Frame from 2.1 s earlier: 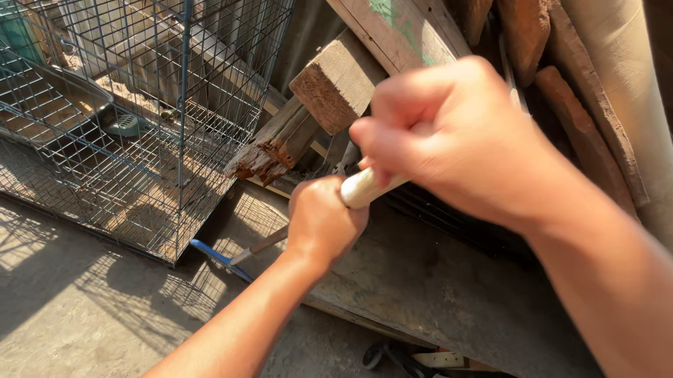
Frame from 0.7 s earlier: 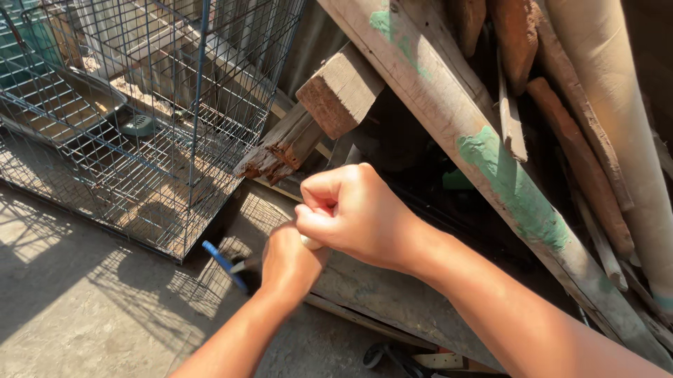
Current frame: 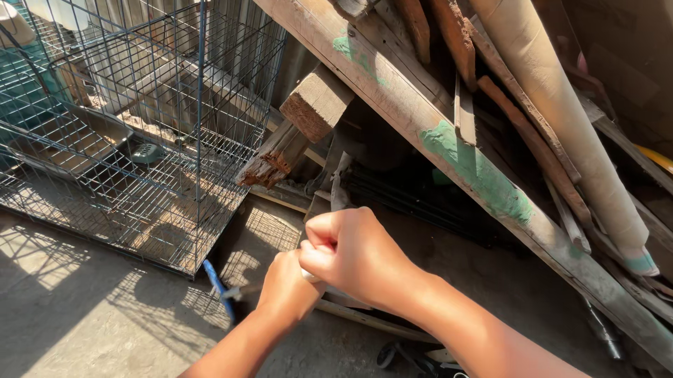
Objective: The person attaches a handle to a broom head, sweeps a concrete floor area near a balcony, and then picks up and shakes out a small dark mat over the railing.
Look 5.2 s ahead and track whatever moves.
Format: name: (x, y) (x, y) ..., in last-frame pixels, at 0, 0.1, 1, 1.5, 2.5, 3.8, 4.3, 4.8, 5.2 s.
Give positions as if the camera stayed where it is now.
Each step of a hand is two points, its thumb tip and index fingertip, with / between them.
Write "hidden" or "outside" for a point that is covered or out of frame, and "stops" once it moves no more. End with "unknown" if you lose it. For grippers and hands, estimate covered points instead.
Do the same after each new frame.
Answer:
broom with blue head and white grip: (248, 291) (241, 322) outside outside outside outside outside outside outside
left hand: (327, 269)/(320, 273) (321, 284)/(318, 290) (314, 372)/(305, 361) outside outside outside outside outside outside
right hand: (306, 249)/(344, 255) (314, 256)/(355, 272) outside outside unknown

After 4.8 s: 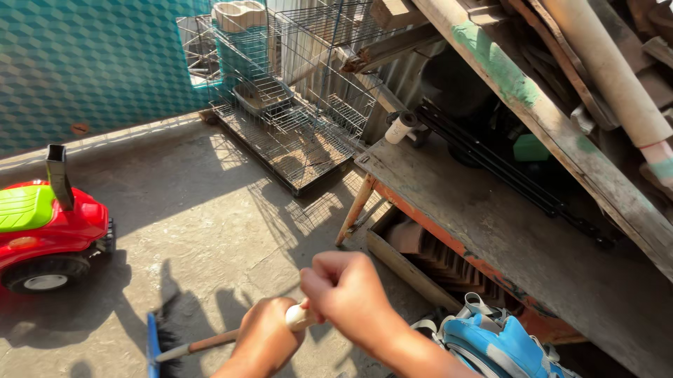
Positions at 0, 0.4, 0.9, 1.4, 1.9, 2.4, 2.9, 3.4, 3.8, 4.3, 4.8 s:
broom with blue head and white grip: (223, 339) (278, 280) (224, 293) (58, 334) (171, 213) outside outside outside outside outside outside
red toy tricycle with green seat: (42, 231) (42, 231) (42, 231) (42, 231) (42, 231) (42, 231) (42, 231) (42, 231) outside outside (61, 211)
left hand: (297, 327)/(295, 326) (376, 246)/(368, 246) (306, 277)/(306, 278) (185, 283)/(187, 278) (253, 204)/(257, 200) (93, 294)/(98, 289) outside outside outside outside outside
right hand: (305, 277)/(326, 302) (408, 160)/(425, 189) (279, 230)/(309, 249) (132, 225)/(160, 248) (165, 183)/(187, 190) (17, 229)/(55, 234) (42, 132)/(50, 136) (129, 188)/(114, 176) (126, 210)/(97, 198) (136, 207)/(120, 199) (209, 199)/(195, 194)

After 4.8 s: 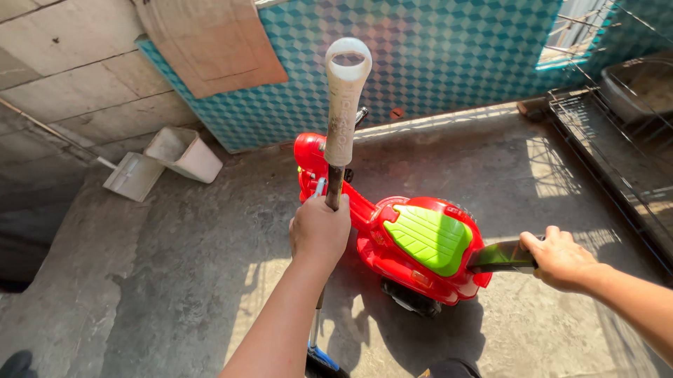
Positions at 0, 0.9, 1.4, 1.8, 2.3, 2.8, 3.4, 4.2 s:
broom with blue head and white grip: (330, 210) (478, 313) outside outside outside outside outside outside
red toy tricycle with green seat: (397, 236) outside outside outside outside outside outside outside
left hand: (344, 191)/(342, 211) (491, 325)/(474, 312) outside outside outside outside outside outside
right hand: (538, 268)/(521, 245) outside outside outside outside outside outside outside

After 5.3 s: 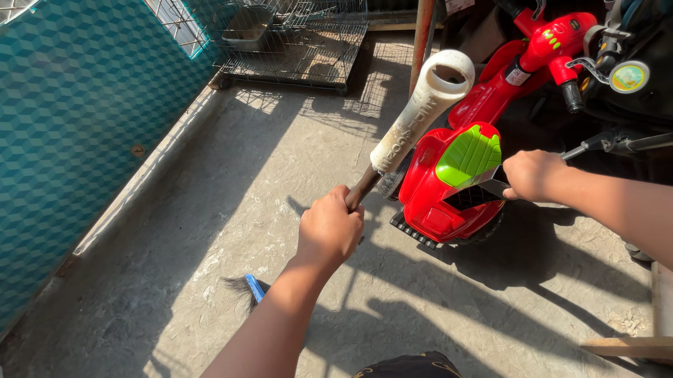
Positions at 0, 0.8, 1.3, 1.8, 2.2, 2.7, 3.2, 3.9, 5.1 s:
broom with blue head and white grip: (355, 195) (358, 195) (353, 196) (490, 144) (350, 319) (519, 170) (326, 313) (228, 236) (212, 124)
red toy tricycle with green seat: (478, 142) (463, 144) (443, 146) stops
left hand: (357, 208)/(351, 212) (356, 210)/(351, 209) (346, 217)/(342, 212) (447, 154)/(443, 149) (348, 296)/(351, 286) (481, 179)/(472, 168) (384, 260)/(381, 252) (301, 217)/(302, 208) (275, 127)/(277, 127)
right hand: (506, 196)/(520, 185) (446, 197)/(430, 170) (459, 82)/(408, 128) unknown

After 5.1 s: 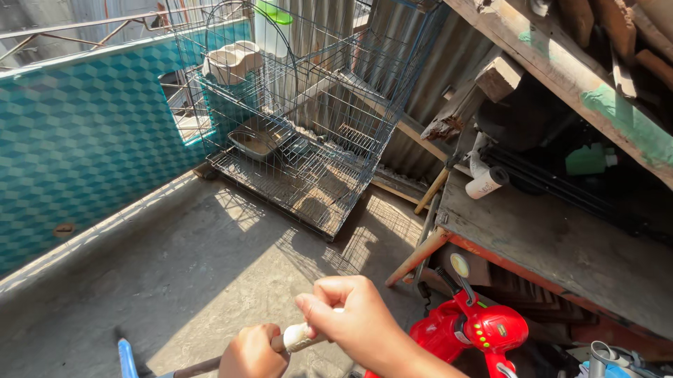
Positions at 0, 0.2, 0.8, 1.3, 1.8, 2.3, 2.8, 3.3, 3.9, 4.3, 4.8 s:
broom with blue head and white grip: (206, 366) (295, 293) (241, 262) (293, 173) (239, 199) (269, 133) (205, 208) (238, 141) (189, 213) (267, 151) (257, 223)
left hand: (280, 341)/(283, 337) (376, 269)/(374, 266) (295, 250)/(297, 249) (375, 157)/(367, 160) (291, 204)/(288, 210) (323, 132)/(321, 138) (263, 208)/(259, 205) (288, 137)/(287, 139) (250, 197)/(247, 209) (315, 151)/(314, 151) (314, 217)/(312, 217)
right hand: (302, 293)/(323, 320) (440, 171)/(448, 201) (297, 194)/(320, 212) (384, 24)/(398, 56) (277, 154)/(304, 164) (317, 39)/(334, 67) (253, 145)/(279, 156) (254, 99)/(271, 109) (252, 144)/(270, 156) (283, 125)/(305, 130) (335, 158)/(341, 171)

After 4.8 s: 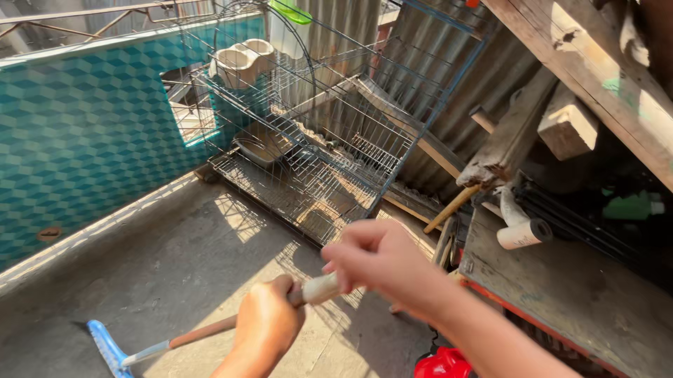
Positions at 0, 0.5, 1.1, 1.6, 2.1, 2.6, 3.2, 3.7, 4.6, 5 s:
broom with blue head and white grip: (216, 329) (361, 320) outside (379, 364) (156, 373) (189, 250) outside (81, 178) (122, 132) outside
left hand: (299, 292)/(297, 290) (429, 300)/(429, 299) outside/(545, 377) (434, 328)/(437, 323) (251, 333)/(251, 332) (264, 232)/(269, 229) (147, 218)/(142, 218) (152, 162)/(152, 168) (151, 89)/(153, 79) (47, 211)/(47, 216)
right hand: (330, 252)/(339, 273) (424, 294)/(472, 315) outside (469, 300)/(504, 343) (279, 287)/(290, 311) (202, 208)/(239, 221) (97, 99)/(130, 134) (77, 123)/(116, 123) (47, 49)/(93, 46) outside/(22, 134)

